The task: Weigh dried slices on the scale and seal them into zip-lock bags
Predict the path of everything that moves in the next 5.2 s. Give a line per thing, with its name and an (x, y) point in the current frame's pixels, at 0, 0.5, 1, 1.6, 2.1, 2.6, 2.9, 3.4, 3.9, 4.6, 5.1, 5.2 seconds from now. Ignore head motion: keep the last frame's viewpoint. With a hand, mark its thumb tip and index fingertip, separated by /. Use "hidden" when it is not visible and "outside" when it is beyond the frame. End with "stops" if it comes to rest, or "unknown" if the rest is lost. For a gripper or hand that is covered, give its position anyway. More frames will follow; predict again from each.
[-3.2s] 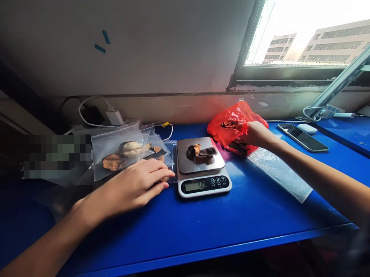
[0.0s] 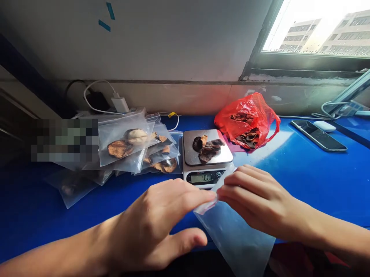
clear zip-lock bag: (237, 231) (239, 240) (238, 239) (237, 249) (240, 252) (241, 254) (206, 236) (177, 218) (149, 196) (166, 189) (170, 198) (169, 192)
dark dried slice: (215, 145) (215, 145) (215, 145) (215, 145) (215, 145) (215, 145) (215, 145) (215, 145) (215, 145) (213, 142) (191, 193) hidden
left hand: (208, 238)/(215, 202) (204, 203)/(207, 194) (203, 202)/(208, 197) (202, 221)/(216, 231) (193, 203)/(195, 221) (196, 246)/(198, 248) (175, 192)/(178, 196) (200, 267)/(200, 174) (184, 228)/(210, 200) (174, 195)/(191, 158) (183, 205)/(198, 165) (180, 198)/(194, 159)
right hand: (226, 198)/(220, 200) (218, 200)/(214, 202) (217, 193)/(213, 194) (224, 206)/(221, 216) (222, 218)/(224, 229) (224, 221)/(223, 232) (222, 205)/(230, 212) (201, 226)/(213, 244) (189, 235)/(178, 232) (215, 146)/(213, 146) (199, 189)/(196, 175) (204, 171)/(200, 160)

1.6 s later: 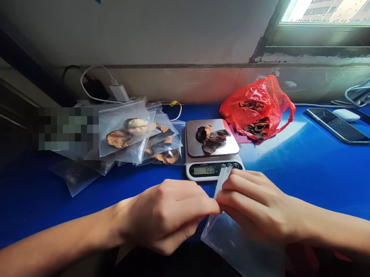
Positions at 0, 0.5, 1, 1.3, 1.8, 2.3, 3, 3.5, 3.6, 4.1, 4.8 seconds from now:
clear zip-lock bag: (240, 242) (242, 244) (244, 246) (207, 229) (177, 211) (149, 187) (166, 181) (170, 190) (169, 184) (169, 185) (164, 180)
round dark and orange dried slice: (203, 134) (203, 134) (203, 134) (203, 134) (203, 134) (203, 134) (203, 134) (203, 134) (203, 134) (203, 134) (197, 157)
dark dried slice: (221, 135) (221, 135) (221, 135) (221, 135) (221, 135) (221, 135) (217, 132) (193, 185) hidden hidden hidden
dark dried slice: (212, 145) (212, 145) (212, 145) (212, 145) (212, 145) (212, 145) (212, 145) (212, 145) (212, 145) (188, 183) (183, 173)
left hand: (203, 214)/(219, 225) (194, 196)/(196, 213) (197, 238)/(199, 240) (175, 184)/(178, 188) (201, 260)/(201, 167) (186, 218)/(213, 193) (175, 186)/(192, 149) (184, 197)/(200, 156) (181, 189)/(196, 149) (187, 193)/(198, 153) (183, 185)/(190, 143)
right hand: (228, 199)/(223, 209) (225, 211)/(226, 222) (226, 213)/(225, 225) (225, 198)/(234, 205) (202, 223)/(215, 243) (190, 226)/(179, 223) (219, 136)/(217, 136) (201, 181)/(197, 167) (206, 163)/(203, 151) (198, 187)/(190, 178) (204, 164)/(199, 159)

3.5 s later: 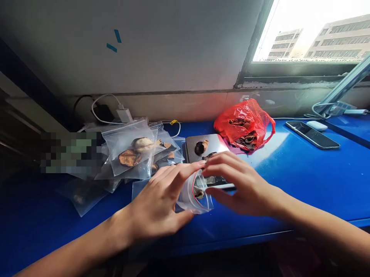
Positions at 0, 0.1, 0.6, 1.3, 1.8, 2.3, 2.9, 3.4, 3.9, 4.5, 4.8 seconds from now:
clear zip-lock bag: (179, 199) (178, 193) (178, 194) (174, 189) (178, 194) (200, 210) (191, 220) (195, 205) (202, 196) (211, 204) (208, 204)
round dark and orange dried slice: (201, 148) (201, 148) (201, 148) (200, 168) (196, 167) (196, 186) (195, 188) (197, 185) (200, 187) (208, 208) (208, 211)
dark dried slice: (208, 157) (208, 157) (196, 189) (190, 181) (191, 178) (195, 198) (193, 202) (194, 200) (200, 206) hidden hidden
left hand: (191, 205)/(204, 166) (188, 199)/(200, 160) (194, 202)/(202, 163) (189, 195)/(195, 155) (196, 193)/(184, 149) (195, 178)/(194, 161) (197, 174)/(201, 184) (195, 175)/(201, 182) (176, 159)/(176, 171) (177, 172)/(165, 190) (175, 176)/(165, 194)
right hand: (206, 187)/(202, 175) (209, 172)/(205, 162) (204, 193)/(197, 185) (207, 173)/(202, 169) (202, 192)/(202, 194) (216, 171)/(220, 171) (198, 202)/(197, 186) (209, 172)/(211, 157) (218, 154)/(218, 163) (221, 153)/(223, 163) (218, 158)/(217, 153)

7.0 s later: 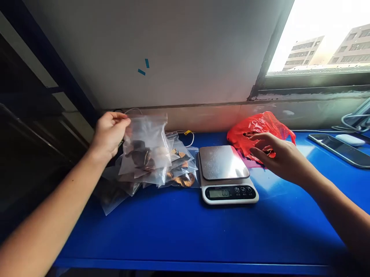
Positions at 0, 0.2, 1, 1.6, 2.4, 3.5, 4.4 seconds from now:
clear zip-lock bag: (147, 145) (163, 143) (163, 143) (163, 143) (159, 144) (213, 206) (207, 238)
left hand: (131, 117)/(127, 117) (159, 135)/(153, 117) (170, 149)/(168, 139) (172, 153)/(167, 138) (167, 154)/(172, 150) (220, 217)/(227, 207) (222, 215)/(223, 220)
right hand: (252, 152)/(250, 145) (259, 146)/(257, 145) (263, 149)/(270, 154) (258, 150)/(260, 155) (265, 150)/(265, 150) (227, 199)/(229, 208) (225, 215)/(225, 205)

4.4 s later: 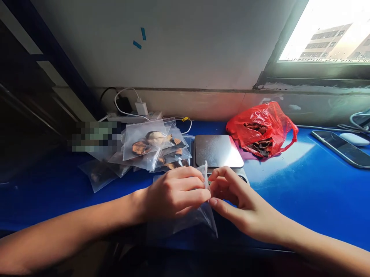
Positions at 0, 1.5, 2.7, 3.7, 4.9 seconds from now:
clear zip-lock bag: (185, 218) (185, 218) (182, 221) (180, 234) (187, 209)
left hand: (207, 198)/(208, 202) (202, 188)/(207, 195) (204, 190)/(205, 195) (208, 195)/(205, 200) (208, 212)/(212, 197)
right hand: (210, 198)/(212, 189) (212, 195)/(207, 192) (215, 200)/(205, 180) (214, 195)/(214, 186) (209, 221)/(199, 168)

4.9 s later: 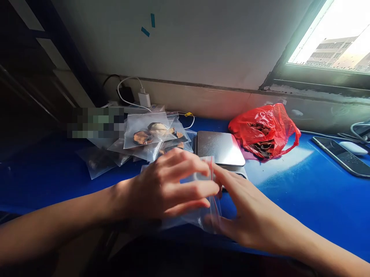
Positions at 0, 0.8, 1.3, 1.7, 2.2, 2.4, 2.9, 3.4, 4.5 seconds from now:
clear zip-lock bag: (188, 202) (193, 172) (222, 132) (244, 102) (307, 123) (287, 121) (287, 120) outside (315, 112)
left hand: (209, 206)/(214, 191) (190, 182)/(215, 149) unknown
right hand: (208, 216)/(201, 162) (236, 171)/(224, 157) (212, 204)/(185, 175) (275, 137)/(269, 129) (325, 129)/(330, 124) (299, 122)/(299, 121) (296, 125)/(296, 120) outside (346, 119)/(358, 110)

